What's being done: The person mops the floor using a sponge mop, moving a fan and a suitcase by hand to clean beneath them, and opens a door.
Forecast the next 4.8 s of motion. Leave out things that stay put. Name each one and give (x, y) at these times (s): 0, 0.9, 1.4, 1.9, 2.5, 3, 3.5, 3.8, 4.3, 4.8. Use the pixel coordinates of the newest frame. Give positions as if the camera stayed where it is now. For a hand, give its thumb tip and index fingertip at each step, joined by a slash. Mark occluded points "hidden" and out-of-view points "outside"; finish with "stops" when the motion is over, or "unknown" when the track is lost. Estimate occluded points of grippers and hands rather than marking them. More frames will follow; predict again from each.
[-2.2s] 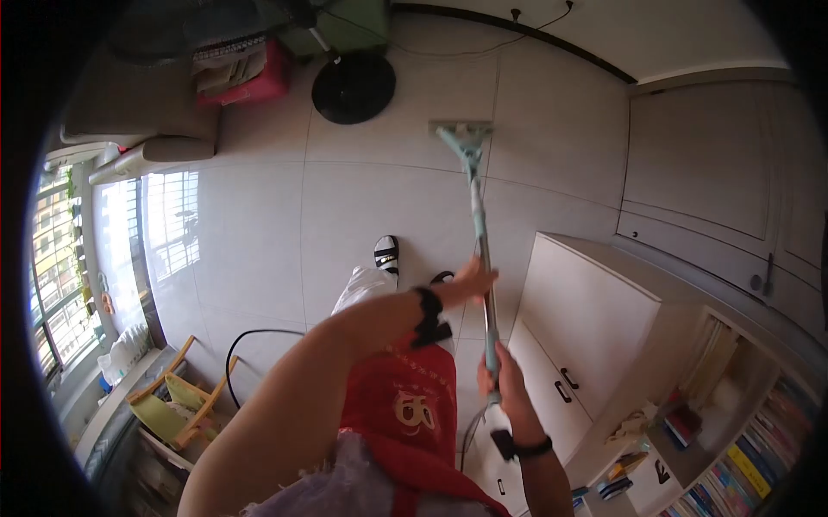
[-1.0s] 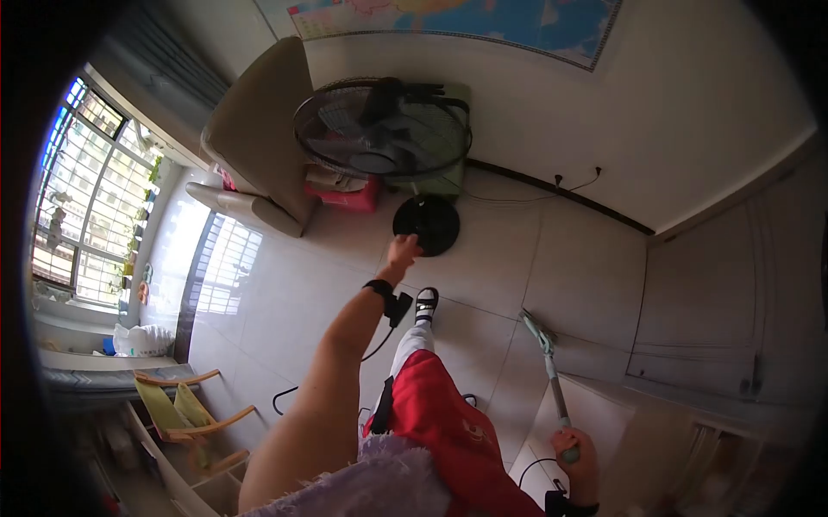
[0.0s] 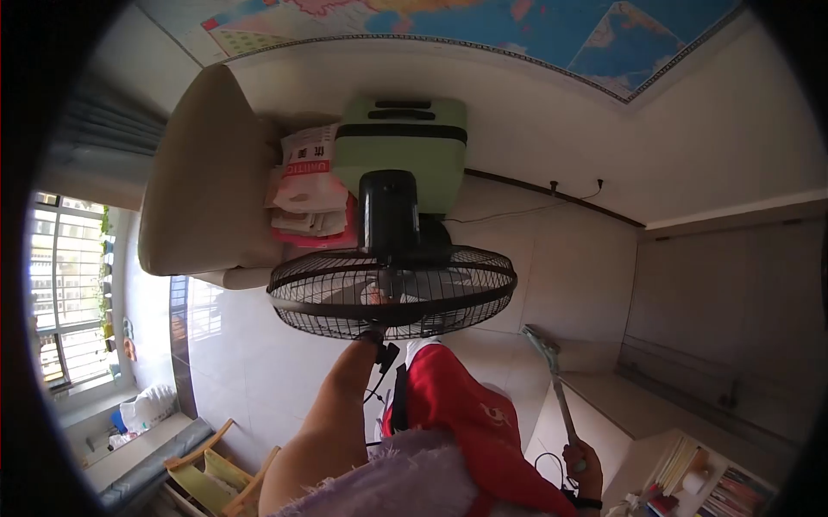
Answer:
mint green sponge mop: (559, 388) (593, 375) (616, 368) (619, 366) (595, 359) (561, 342) (541, 349) (550, 351) (566, 373) (568, 407)
black pedestal fan: (391, 274) (406, 260) (519, 178) (557, 188) (612, 224) (604, 210) stops
green wheeled suitcase: (404, 149) (404, 149) (404, 149) (404, 149) (404, 149) (404, 149) (409, 158) (402, 163) (405, 198) (385, 280)
left hand: (395, 309)/(394, 310) (430, 266)/(421, 263) (501, 221)/(489, 212) (537, 204)/(524, 192) (560, 209)/(548, 193) (474, 222)/(462, 206) (429, 133)/(415, 110) (415, 153)/(413, 115) (442, 209)/(436, 176) (407, 332)/(413, 298)
right hand: (579, 441)/(575, 449) (626, 419)/(618, 429) (639, 417)/(630, 427) (641, 416)/(632, 426) (629, 425)/(619, 426) (606, 397)/(607, 402) (562, 409)/(558, 413) (573, 405)/(569, 411) (589, 421)/(584, 429) (577, 447)/(575, 454)

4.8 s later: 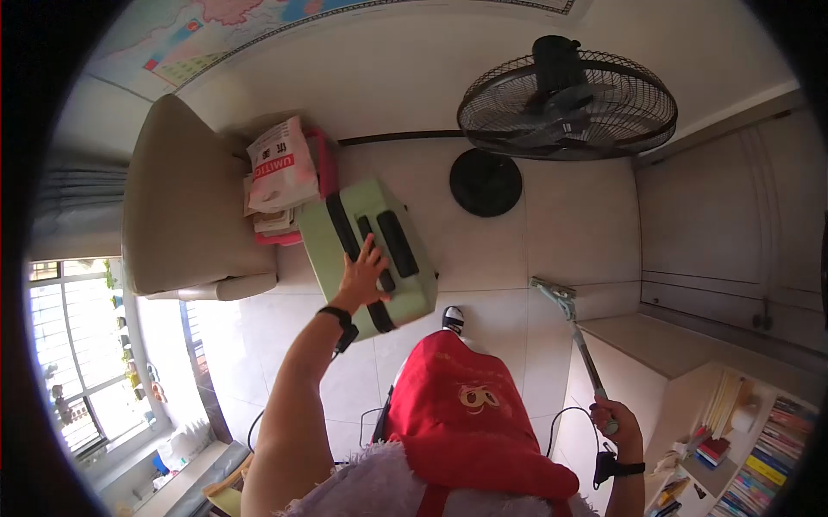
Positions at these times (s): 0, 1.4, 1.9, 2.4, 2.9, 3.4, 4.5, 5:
mint green sponge mop: (583, 352) (403, 293) (354, 219) (326, 201) (328, 200) (340, 230) (385, 298) (379, 188)
green wheeled suitcase: (367, 256) (328, 450) hidden hidden hidden hidden hidden hidden
left hand: (387, 298)/(385, 260) (361, 346)/(358, 341) (384, 240)/(378, 239) (341, 231)/(334, 223) (340, 220)/(337, 216) (351, 260)/(351, 261) (402, 326)/(392, 325) (392, 212)/(385, 212)
right hand: (602, 398)/(601, 406) (488, 387)/(482, 388) (367, 314)/(368, 318) (307, 287)/(304, 294) (308, 268)/(305, 278) (325, 299)/(324, 311) (382, 405)/(387, 410) (363, 253)/(367, 262)

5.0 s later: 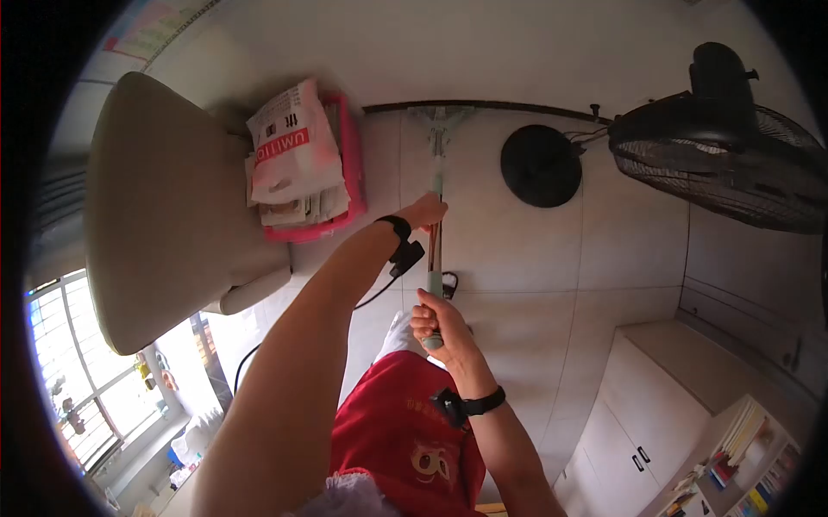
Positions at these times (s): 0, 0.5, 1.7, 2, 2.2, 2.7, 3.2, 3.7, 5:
mint green sponge mop: (437, 187) (447, 287) (510, 203) (491, 238) (487, 277) (508, 346) (518, 231) (494, 243) (529, 186)
left hand: (448, 213)/(437, 212) (440, 336)/(444, 324) (512, 228)/(497, 225) (471, 276)/(469, 271) (459, 320)/(464, 312) (513, 370)/(499, 365) (525, 251)/(517, 257) (488, 263)/(481, 260) (531, 203)/(527, 216)
right hand: (426, 296)/(432, 308) (462, 413)/(459, 427) (509, 314)/(514, 323) (491, 364)/(498, 372) (498, 415)/(504, 422) (516, 485)/(510, 482) (558, 337)/(546, 350) (520, 351)/(504, 364) (566, 278)/(555, 292)

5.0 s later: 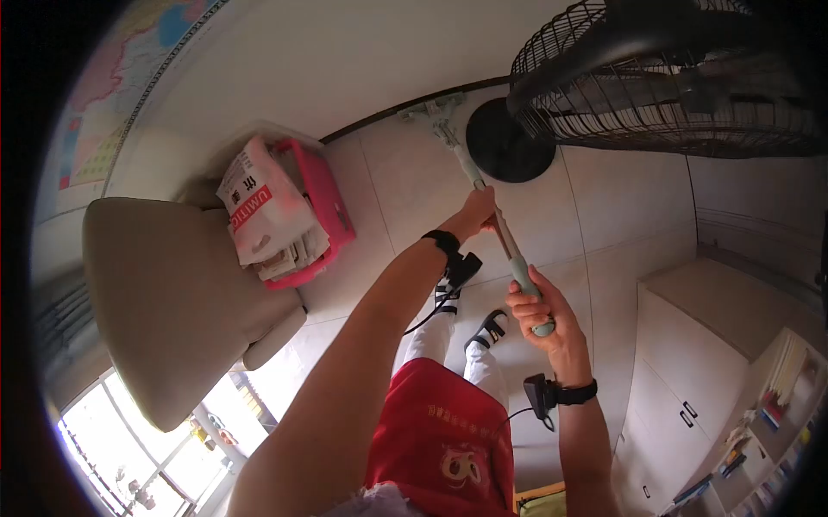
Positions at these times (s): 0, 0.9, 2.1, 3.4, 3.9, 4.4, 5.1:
mint green sponge mop: (475, 178) (478, 314) (369, 152) (505, 153) (424, 214) (431, 332) (341, 262)
left hand: (491, 191)/(493, 205) (488, 357)/(486, 349) (432, 140)/(430, 146) (537, 199)/(533, 199) (462, 251)/(459, 250) (487, 369)/(479, 362) (389, 265)/(391, 277)
right hand: (530, 270)/(518, 291) (520, 436)/(510, 455) (475, 109)/(436, 136) (581, 263)/(542, 258) (487, 340)/(463, 352) (475, 490)/(462, 488) (380, 365)/(370, 382)

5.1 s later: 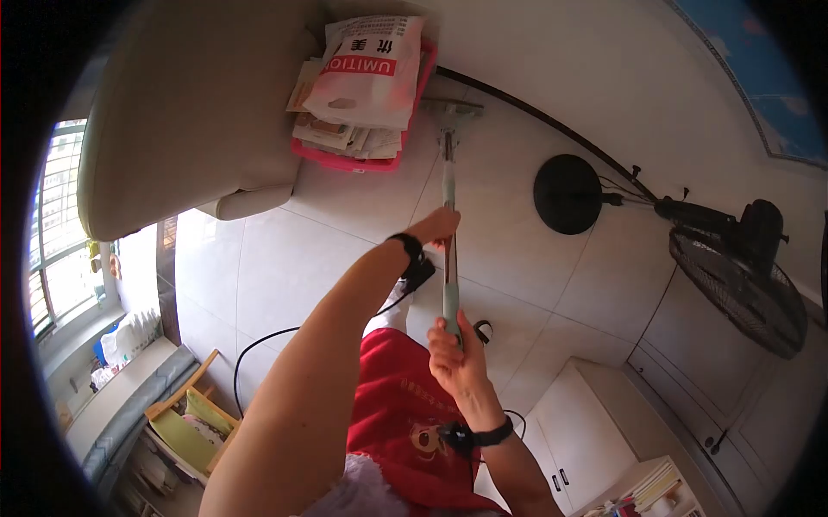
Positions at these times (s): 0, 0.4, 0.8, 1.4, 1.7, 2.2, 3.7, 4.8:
mint green sponge mop: (449, 191) (460, 306) (519, 371) (522, 357) (500, 299) (554, 381) (521, 414) (540, 458)
left hand: (458, 221)/(448, 232) (464, 315)/(457, 326) (521, 387)/(519, 374) (539, 365)/(525, 365) (513, 297)/(507, 302) (559, 388)/(555, 396) (542, 407)/(543, 415) (325, 450)/(313, 459)
right hand: (464, 314)/(448, 326) (497, 422)/(488, 436) (573, 463)/(567, 475) (562, 472)/(562, 474) (545, 407)/(540, 408) (576, 469)/(573, 472) (567, 487)/(565, 488) (610, 491)/(592, 494)

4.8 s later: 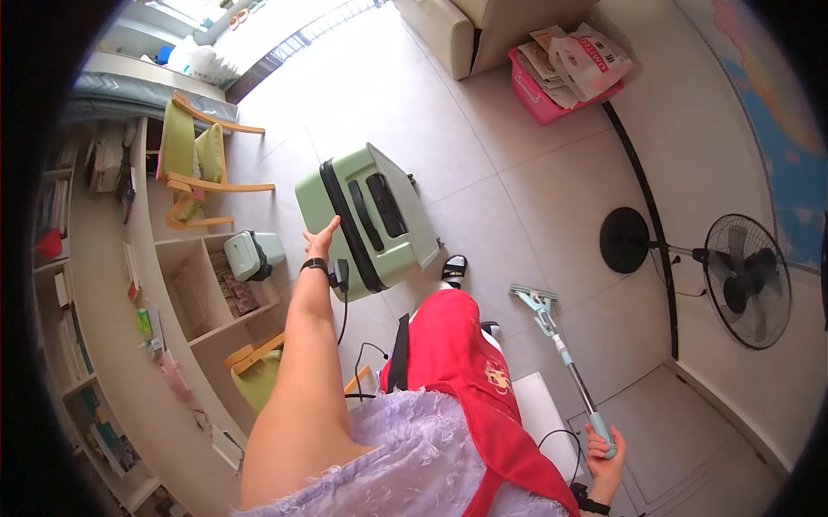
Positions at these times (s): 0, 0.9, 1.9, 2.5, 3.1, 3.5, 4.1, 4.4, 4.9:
mint green sponge mop: (563, 352) (556, 335) (611, 334) (628, 320) (622, 300) (617, 298) (577, 319) (559, 272) (536, 257)
green wheeled suitcase: (365, 222) (432, 193) (543, 171) (601, 140) (617, 135) (611, 125) stops
left hand: (341, 220)/(304, 230) (424, 195)/(391, 153) (593, 155)/(586, 116) (656, 135)/(627, 113) (670, 119)/(654, 124) (636, 147)/(625, 150) (561, 338)/(545, 341) (539, 286)/(536, 287) (516, 266)/(513, 266)
right hand: (615, 427)/(592, 427) (605, 417)/(581, 418) (627, 420)/(606, 418) (636, 406)/(622, 402) (628, 382)/(614, 371) (604, 370)/(593, 368) (540, 430)/(542, 424) (541, 374)/(541, 371) (523, 333)/(519, 334)

